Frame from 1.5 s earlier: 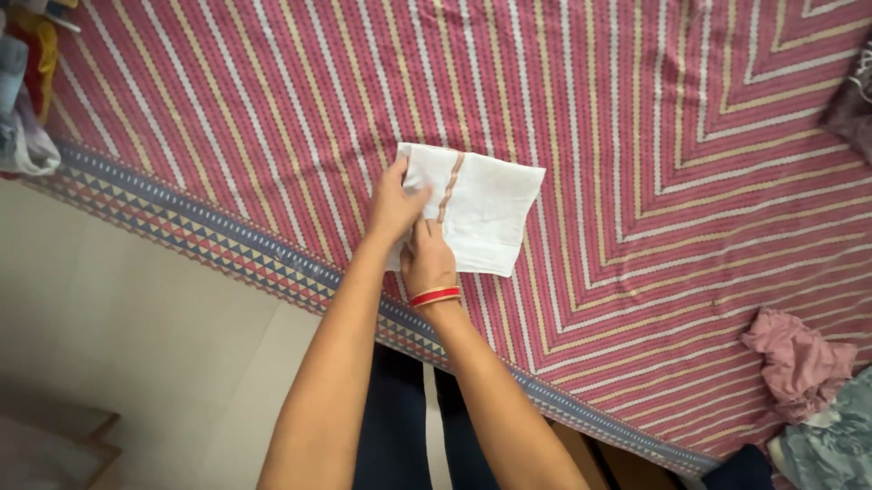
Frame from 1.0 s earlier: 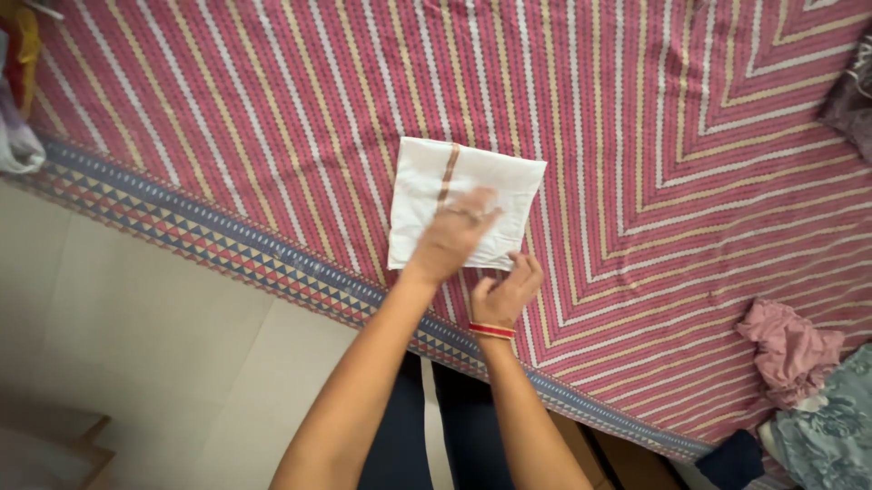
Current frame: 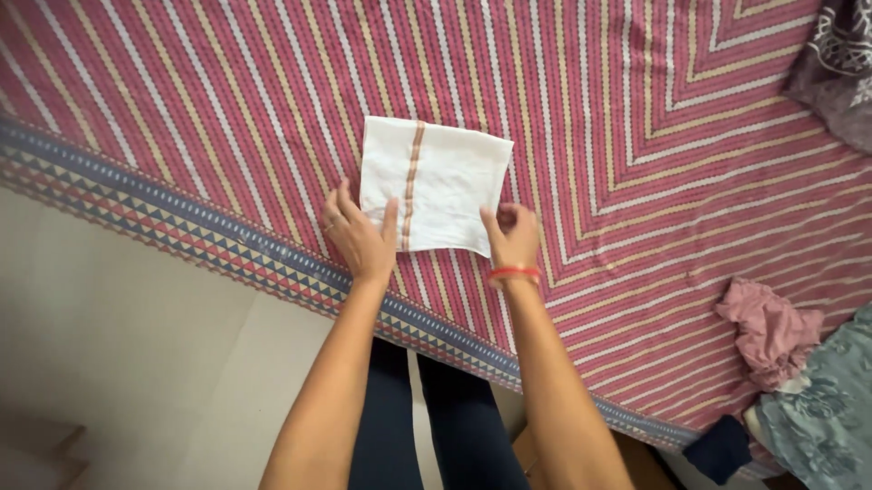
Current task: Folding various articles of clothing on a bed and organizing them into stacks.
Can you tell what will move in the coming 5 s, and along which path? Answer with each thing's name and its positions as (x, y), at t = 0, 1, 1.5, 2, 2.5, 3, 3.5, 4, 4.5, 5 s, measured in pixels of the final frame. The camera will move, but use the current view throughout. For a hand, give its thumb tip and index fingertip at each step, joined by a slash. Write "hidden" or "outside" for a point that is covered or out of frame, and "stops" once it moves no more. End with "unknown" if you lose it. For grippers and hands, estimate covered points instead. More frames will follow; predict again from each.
white cloth with brown stripe: (432, 188) (474, 246) (476, 208) (473, 209) (461, 202) (437, 202) (429, 192) (435, 180) (401, 188) outside
left hand: (400, 197)/(344, 179) (412, 230)/(410, 213) (444, 193)/(448, 171) (477, 224)/(475, 175) (459, 232)/(464, 191) (416, 187)/(412, 192) (454, 190)/(438, 156) (447, 191)/(418, 151) (419, 202)/(401, 184) outside
right hand: (485, 211)/(503, 210) (530, 246)/(534, 234) (531, 226)/(537, 208) (498, 214)/(546, 196) (476, 220)/(486, 203) (462, 227)/(456, 222) (425, 217)/(448, 173) (440, 208)/(458, 172) (408, 239)/(447, 175) outside

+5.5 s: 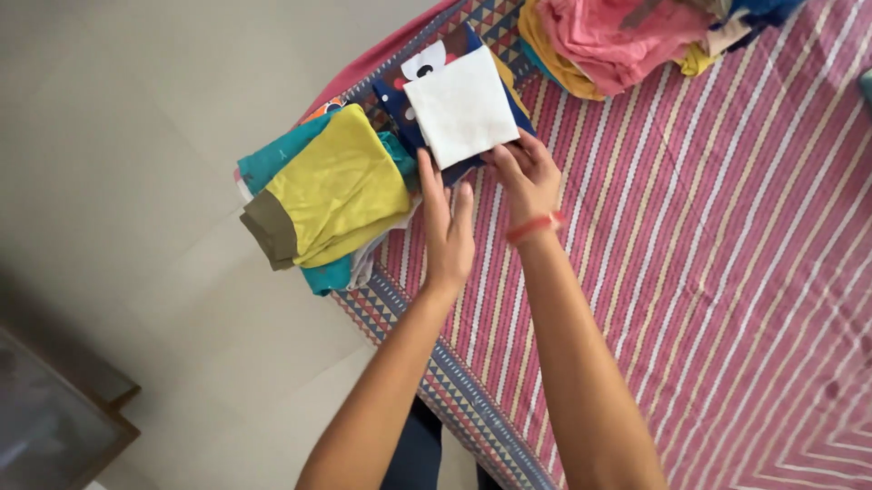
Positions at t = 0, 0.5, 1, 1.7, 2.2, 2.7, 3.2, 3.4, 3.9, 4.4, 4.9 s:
white scrunchie with purple dots: outside outside outside outside outside outside outside outside (579, 370) (441, 154) (453, 61)
left hand: (462, 188)/(421, 154) (588, 405)/(588, 356) outside outside outside outside outside outside (559, 345)/(565, 334) (441, 162)/(449, 140) (494, 142)/(442, 90)
right hand: (499, 149)/(508, 130) (687, 440)/(669, 394) outside outside outside outside outside outside (569, 352)/(570, 334) (504, 85)/(513, 65) (501, 114)/(516, 81)

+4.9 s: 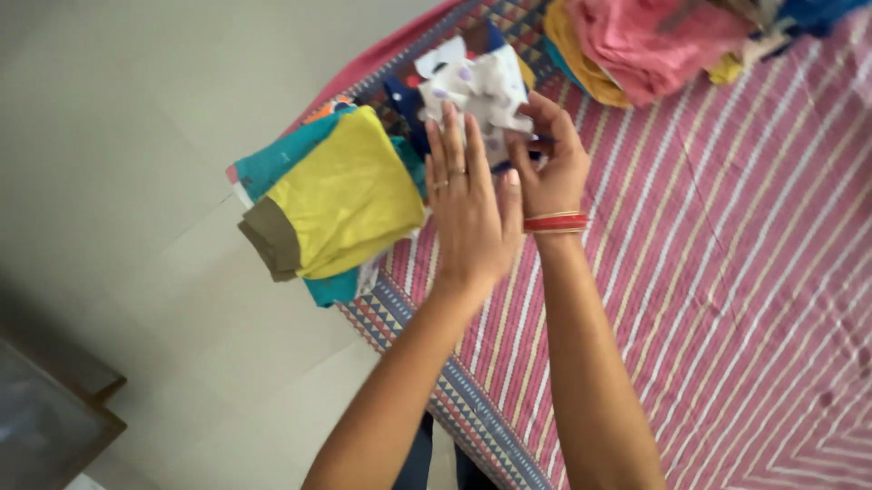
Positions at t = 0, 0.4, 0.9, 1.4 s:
white scrunchie with purple dots: (477, 93) (496, 145) hidden hidden
left hand: (508, 168)/(457, 114) (593, 337)/(580, 266) outside outside
right hand: (512, 135)/(529, 103) (616, 322)/(648, 285) outside outside

